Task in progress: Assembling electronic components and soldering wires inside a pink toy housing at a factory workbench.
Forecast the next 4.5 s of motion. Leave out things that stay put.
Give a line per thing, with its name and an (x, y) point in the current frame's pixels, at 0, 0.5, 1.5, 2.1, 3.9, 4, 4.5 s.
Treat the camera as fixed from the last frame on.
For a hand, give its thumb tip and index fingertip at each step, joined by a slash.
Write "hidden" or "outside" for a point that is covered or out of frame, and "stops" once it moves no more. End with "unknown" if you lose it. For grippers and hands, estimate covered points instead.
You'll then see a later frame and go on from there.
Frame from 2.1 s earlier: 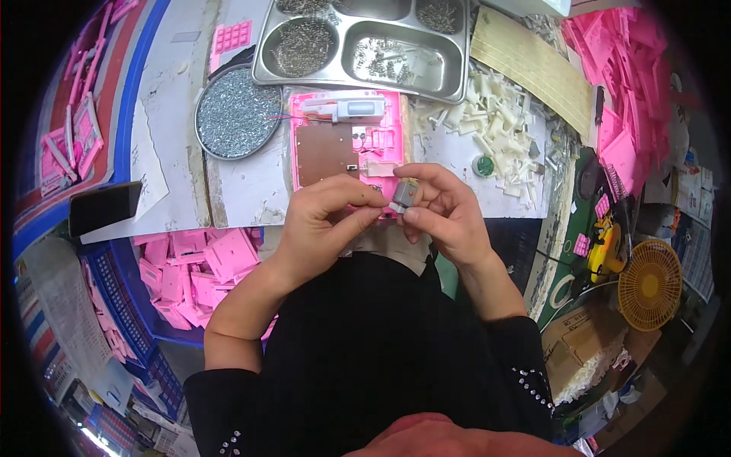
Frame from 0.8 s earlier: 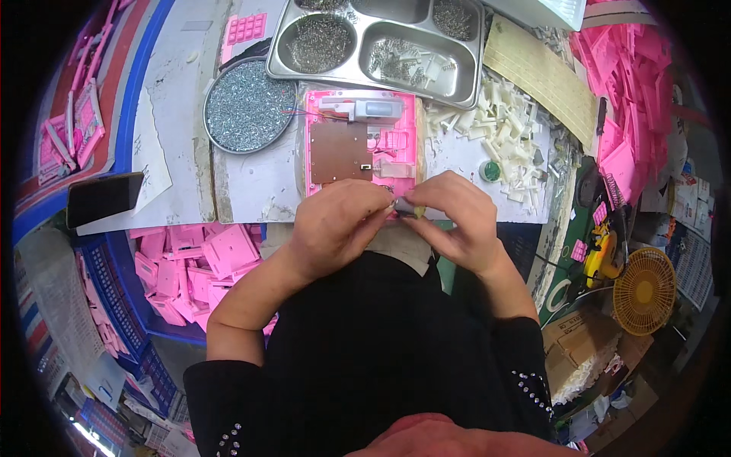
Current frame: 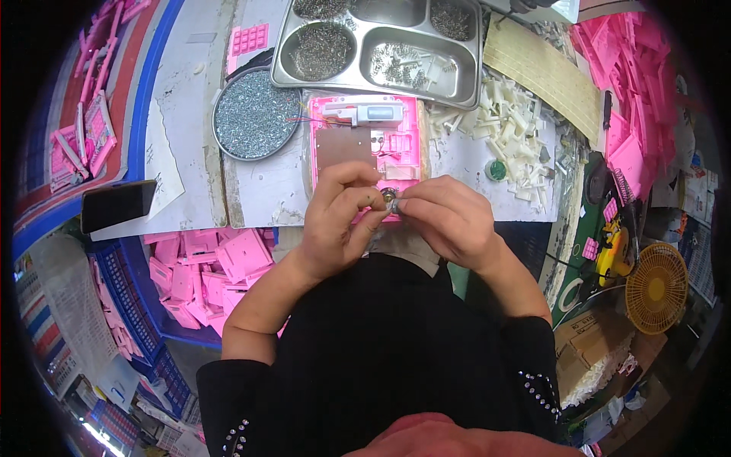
small silver motor: (396, 206) (439, 165) (410, 140) (407, 144) hidden hidden hidden
thin blue wire: hidden hidden hidden hidden (342, 149) (342, 149) (326, 136)
left hand: (381, 208)/(379, 200) (356, 173)/(351, 164) (384, 192)/(383, 186) (338, 142)/(330, 127) (306, 155)/(305, 152) (304, 153)/(302, 151) (303, 148)/(298, 148)
right hand: (410, 219)/(402, 201) (440, 179)/(441, 154) (416, 153)/(415, 134) (413, 155)/(409, 135) (362, 139)/(355, 129) (364, 141)/(361, 133) (371, 143)/(366, 135)

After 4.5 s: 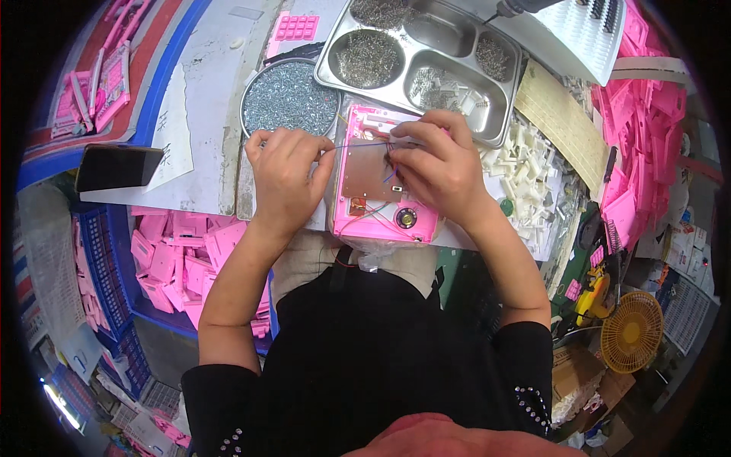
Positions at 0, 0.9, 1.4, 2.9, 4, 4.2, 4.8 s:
black soldering iron: (613, 263) (613, 263) (613, 263) (613, 263) (555, 228) (492, 168) (489, 169)
thin blue wire: (360, 145) (348, 147) (340, 141) hidden hidden hidden hidden
left hand: (331, 151)/(327, 151) (333, 149)/(332, 145) (335, 152)/(331, 150) (419, 166)/(427, 158) (409, 166)/(406, 161) (407, 164)/(404, 156) (414, 167)/(411, 163)
right hand: (400, 162)/(399, 154) (380, 147)/(378, 134) (362, 123)/(368, 113) (498, 187)/(503, 185) (514, 231)/(550, 199) (432, 168)/(459, 115) (431, 170)/(467, 126)

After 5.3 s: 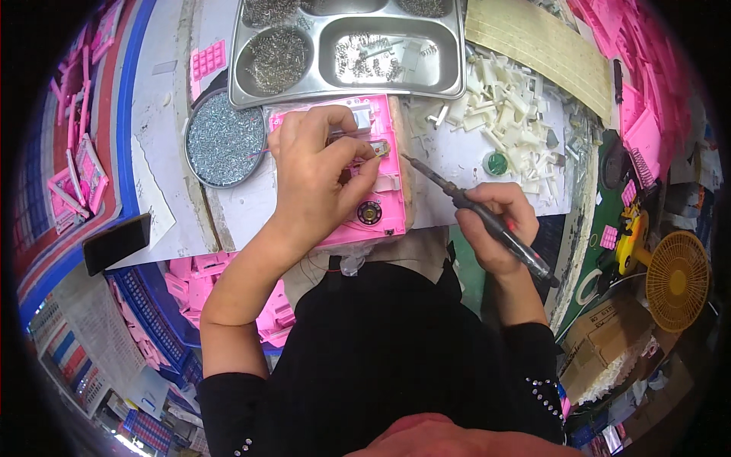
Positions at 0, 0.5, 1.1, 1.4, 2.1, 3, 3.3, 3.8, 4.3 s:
black soldering iron: (485, 217) (472, 210) (469, 209) (475, 208) (484, 202) (473, 199) (471, 198) (469, 201) (477, 194)
right hand: (453, 215)/(469, 192) (437, 211)/(452, 187) (435, 208)/(448, 186) (443, 208)/(454, 184) (452, 202)/(468, 179) (437, 199)/(449, 175) (433, 200)/(445, 176) (434, 200)/(446, 176) (445, 195)/(456, 170)

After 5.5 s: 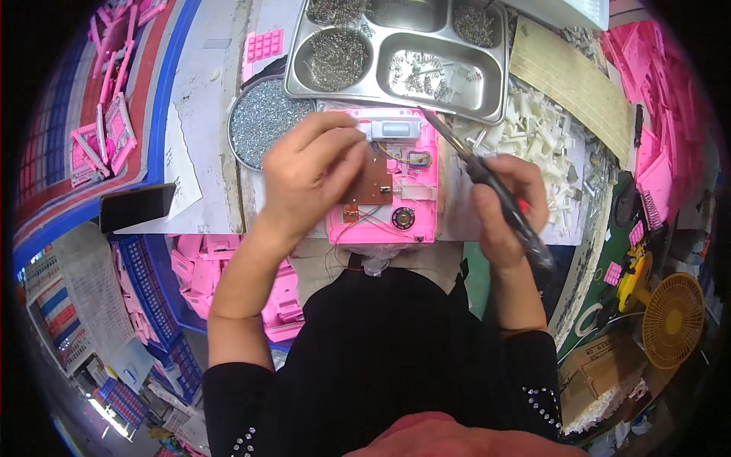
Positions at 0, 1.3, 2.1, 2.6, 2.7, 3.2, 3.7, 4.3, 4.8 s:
black soldering iron: (493, 189) (424, 136) (424, 127) (397, 152) (410, 149) (432, 163) (474, 214) (462, 209) (467, 210)
left hand: (358, 144)/(356, 136) (374, 143)/(375, 138) (374, 148)/(371, 139) (374, 148)/(380, 150) (372, 154)/(376, 156) (381, 155)/(372, 147) (375, 150)/(367, 146) stops
right hand: (468, 193)/(487, 158) (390, 139)/(401, 96) (396, 137)/(406, 88) (390, 168)/(374, 129) (393, 156)/(392, 129) (404, 172)/(415, 143) (448, 204)/(461, 191) (437, 200)/(445, 189) (444, 206)/(448, 195)

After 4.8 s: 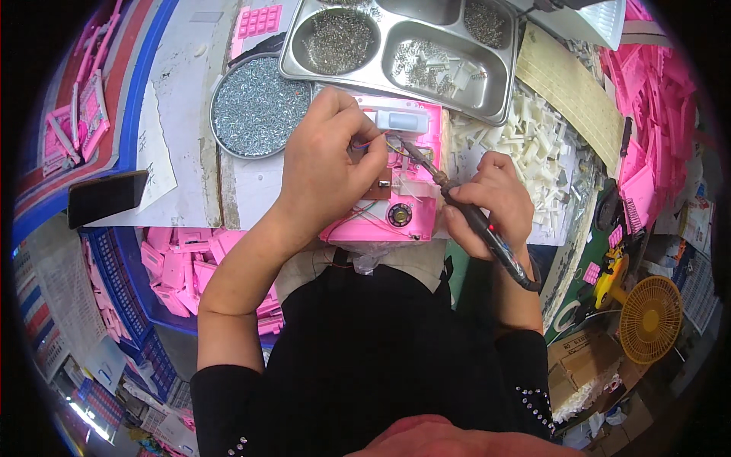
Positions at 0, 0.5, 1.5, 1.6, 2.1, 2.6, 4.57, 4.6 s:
black soldering iron: (469, 210) (465, 202) (478, 213) (487, 217) (496, 216) (526, 227) (497, 255) (498, 255)
red and blue wire pair: (386, 136) (368, 143) (371, 142) (371, 142) (371, 143) (364, 135) stops
right hand: (443, 204)/(453, 194) (440, 192)/(447, 182) (457, 206)/(468, 192) (466, 211)/(477, 194) (471, 211)/(483, 194) (497, 212)/(516, 201) (457, 254)/(463, 236) (457, 254)/(464, 235)

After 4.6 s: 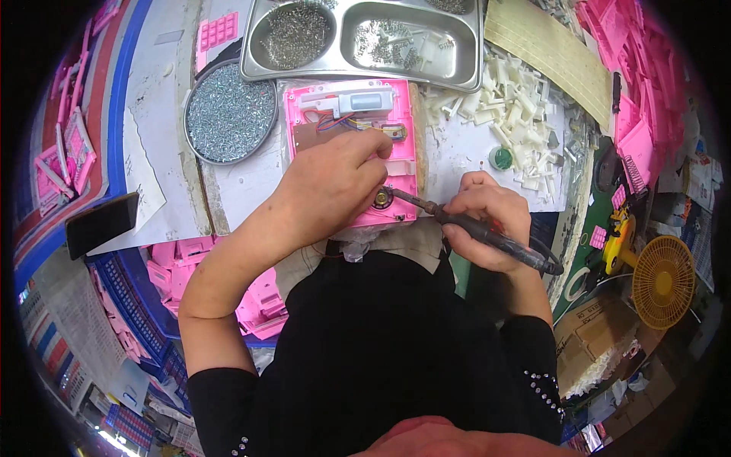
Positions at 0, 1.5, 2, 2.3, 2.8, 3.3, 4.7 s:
black soldering iron: (469, 226) (516, 228) (650, 263) (647, 228) (646, 210) stops
left hand: (372, 183)/(375, 175) (369, 191)/(376, 181) (356, 185)/(363, 176) (358, 183)/(366, 175) (331, 173)/(344, 159) (370, 181)/(381, 170) (347, 199)/(368, 183)
right hand: (446, 231)/(449, 210) (486, 223)/(492, 205) (651, 245)/(648, 253) (640, 205)/(640, 206) (518, 184)/(525, 171) (420, 174)/(422, 162) (389, 205)/(396, 196)

